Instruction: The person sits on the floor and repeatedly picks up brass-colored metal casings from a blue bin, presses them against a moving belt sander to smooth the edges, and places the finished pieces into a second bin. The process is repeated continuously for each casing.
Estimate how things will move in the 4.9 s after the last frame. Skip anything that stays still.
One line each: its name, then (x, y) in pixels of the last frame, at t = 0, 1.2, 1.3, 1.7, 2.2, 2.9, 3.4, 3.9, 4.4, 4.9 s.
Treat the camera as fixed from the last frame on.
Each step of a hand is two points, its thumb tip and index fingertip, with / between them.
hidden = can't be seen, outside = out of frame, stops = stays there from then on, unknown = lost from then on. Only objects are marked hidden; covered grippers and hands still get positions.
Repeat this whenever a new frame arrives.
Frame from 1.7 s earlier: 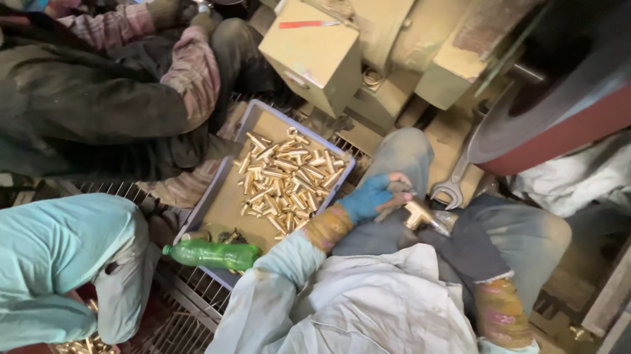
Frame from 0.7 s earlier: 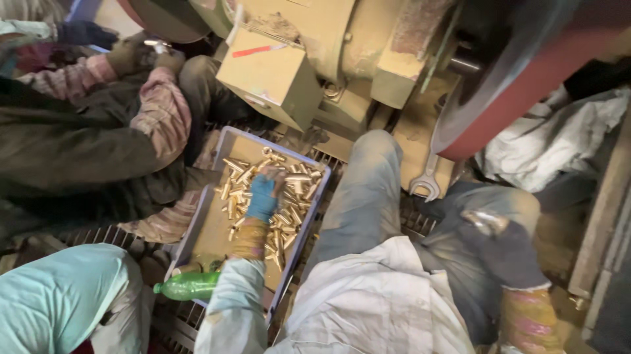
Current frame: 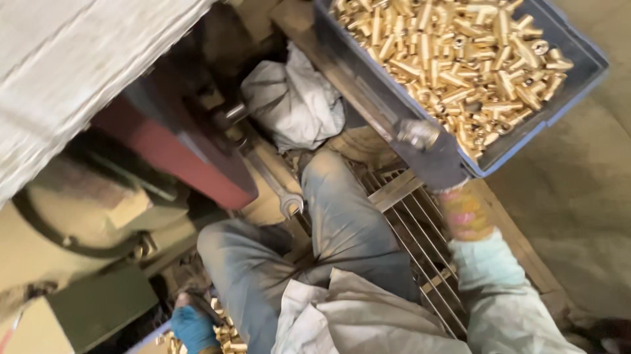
brass tee fitting: hidden (458, 63) (453, 63) (465, 54) (317, 216) (281, 241) (269, 204) (266, 199) stops
steel holding rod: (412, 140) (450, 75) (445, 72) (458, 64) (348, 200) (302, 236) (291, 193) (285, 185) (280, 190) (284, 186)
left hand: (185, 296)/(190, 293) (196, 251)/(195, 248) (206, 243)/(205, 238) (241, 228)/(244, 222) (282, 221)/(292, 217) (265, 240)/(265, 239) (252, 209)/(253, 213) (250, 202)/(251, 206) stops
right hand: (395, 144)/(402, 129) (441, 82)/(445, 69) (439, 82)/(442, 67) (453, 63)/(452, 56) (338, 210)/(331, 195) (297, 252)/(286, 226) (294, 200)/(286, 190) (285, 187)/(280, 184) (284, 182)/(284, 187) (285, 179)/(284, 186)

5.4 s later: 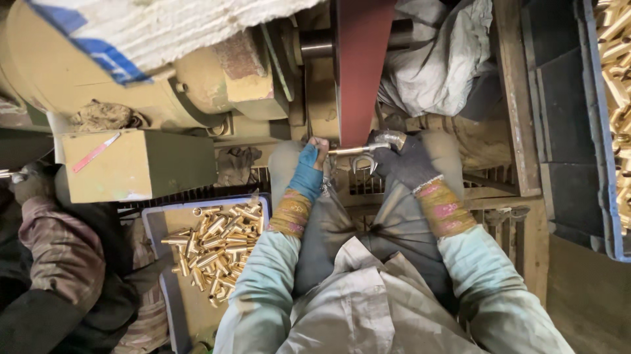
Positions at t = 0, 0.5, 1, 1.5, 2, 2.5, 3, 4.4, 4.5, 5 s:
brass tee fitting: (349, 150) (349, 152) (346, 153) (348, 154) (362, 191) (361, 157) (357, 146) (350, 147) (347, 163) hidden
steel holding rod: (379, 147) (372, 149) (376, 146) (368, 148) (410, 194) (393, 158) (387, 141) (380, 144) (372, 165) (377, 190)
left hand: (326, 142)/(327, 148) (326, 143)/(326, 149) (325, 147)/(324, 153) (327, 147)/(325, 152) (337, 187)/(334, 181) (339, 148)/(338, 150) (334, 137)/(333, 143) (332, 139)/(333, 136) (332, 153)/(329, 145) (209, 212)/(209, 208)
right hand: (377, 150)/(373, 146) (380, 140)/(375, 143) (374, 152)/(373, 144) (374, 133)/(374, 140) (400, 206)/(395, 188) (392, 164)/(389, 150) (384, 144)/(380, 142) (370, 150)/(369, 145) (361, 176)/(361, 162) (368, 205)/(369, 186)

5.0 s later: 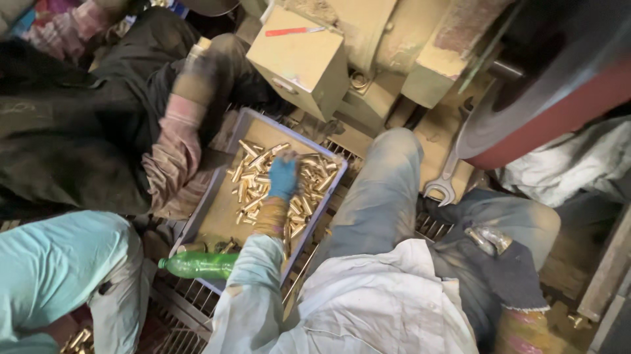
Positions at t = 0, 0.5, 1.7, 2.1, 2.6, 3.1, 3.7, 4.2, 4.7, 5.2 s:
brass tee fitting: hidden hidden outside (510, 280) (460, 241) (471, 226) (473, 197) (471, 199) (475, 197) (470, 192)
steel holding rod: (480, 241) (511, 250) outside (567, 296) (485, 266) (509, 255) (510, 214) (502, 210) stops
left hand: (302, 158)/(302, 155) (305, 161)/(301, 152) (396, 149)/(392, 143) (485, 250)/(490, 240) (442, 215)/(440, 214) (451, 206)/(448, 205) (453, 177)/(446, 179) (453, 175)/(447, 179) (456, 172)/(451, 176) (451, 172)/(445, 175)
right hand: (464, 247)/(472, 233) (493, 251)/(504, 237) outside (549, 294)/(553, 293) (473, 270)/(486, 255) (498, 263)/(507, 240) (512, 219)/(510, 210) (513, 215)/(502, 212) (520, 209)/(507, 217) (504, 211)/(502, 202)

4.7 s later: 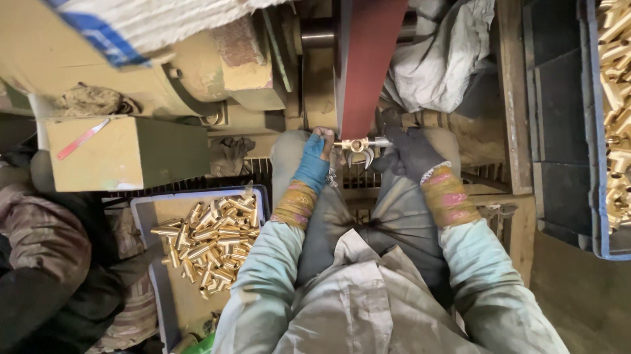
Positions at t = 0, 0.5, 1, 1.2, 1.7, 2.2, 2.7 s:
brass tee fitting: (356, 145) (348, 144) (349, 146) (349, 144) (343, 146) (346, 147) (354, 177)
steel holding rod: (381, 143) (378, 142) (371, 142) (371, 141) (373, 139) (367, 143) (392, 182)
left hand: (331, 132)/(331, 137) (327, 135)/(326, 140) (325, 138)/(324, 141) (327, 133)/(326, 139) (324, 139)/(322, 143) (324, 137)/(323, 143) (331, 169)/(329, 166)
right hand: (389, 135)/(386, 146) (376, 146)/(373, 138) (378, 132)/(373, 138) (379, 130)/(373, 138) (373, 143)/(368, 136) (372, 129)/(374, 133) (391, 190)/(388, 172)

